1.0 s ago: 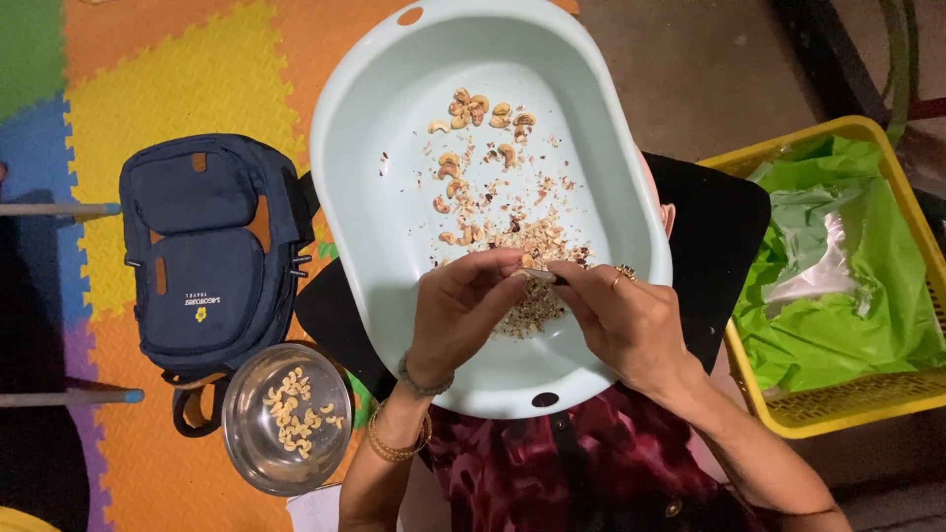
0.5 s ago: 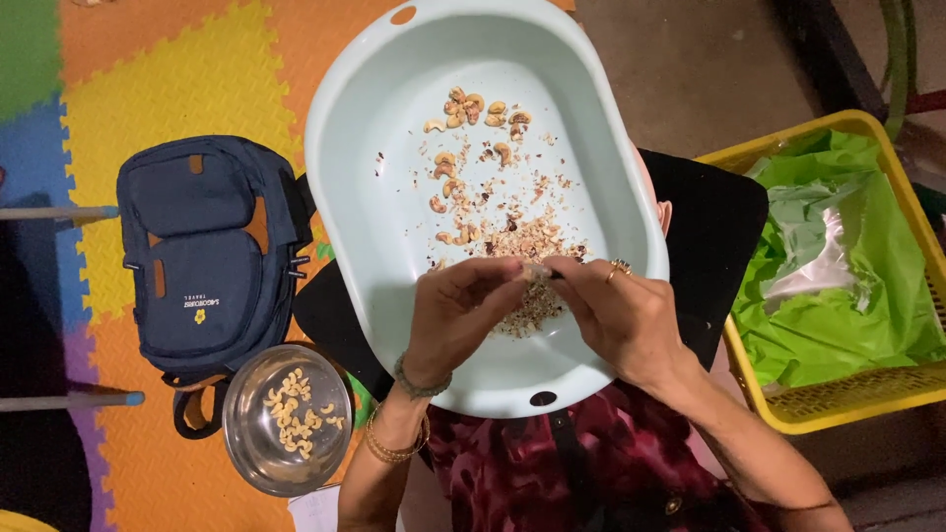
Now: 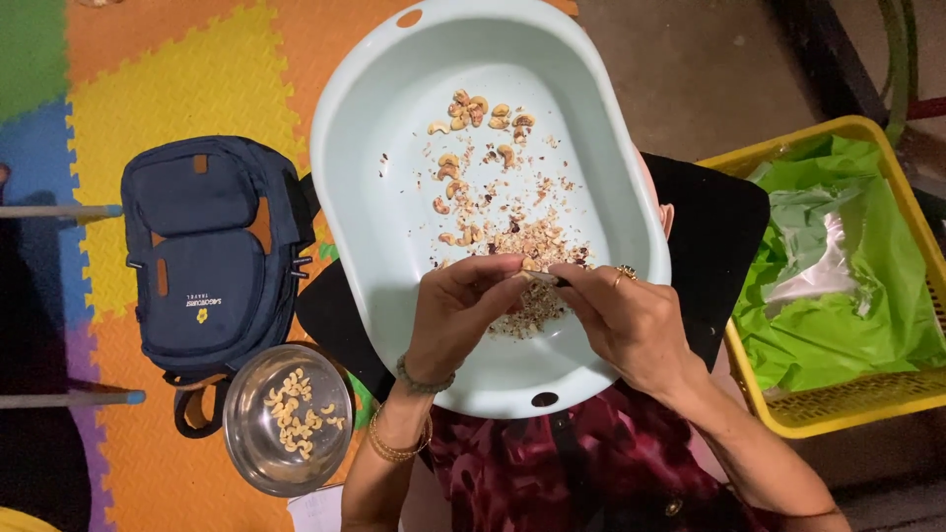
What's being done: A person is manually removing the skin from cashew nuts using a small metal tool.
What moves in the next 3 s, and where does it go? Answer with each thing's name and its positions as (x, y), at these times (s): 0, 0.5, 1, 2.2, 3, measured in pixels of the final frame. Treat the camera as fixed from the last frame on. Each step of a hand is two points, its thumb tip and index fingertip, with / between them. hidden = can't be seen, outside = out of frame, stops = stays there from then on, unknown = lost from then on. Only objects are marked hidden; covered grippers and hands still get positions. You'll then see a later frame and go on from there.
cashew nut: (526, 270) (539, 271) (552, 272) (546, 260) (539, 269)
small metal peeling knife with dark handle: (553, 279) (558, 268) (586, 263) (566, 275) (560, 279)
left hand: (521, 290)/(520, 264) (532, 306)/(535, 281) (534, 282)/(546, 276) (545, 285)/(548, 255) (537, 297)/(537, 272)
right hand: (566, 286)/(561, 285) (566, 276)/(555, 266) (559, 285)/(551, 257) (586, 280)/(570, 263) (573, 275)/(574, 278)

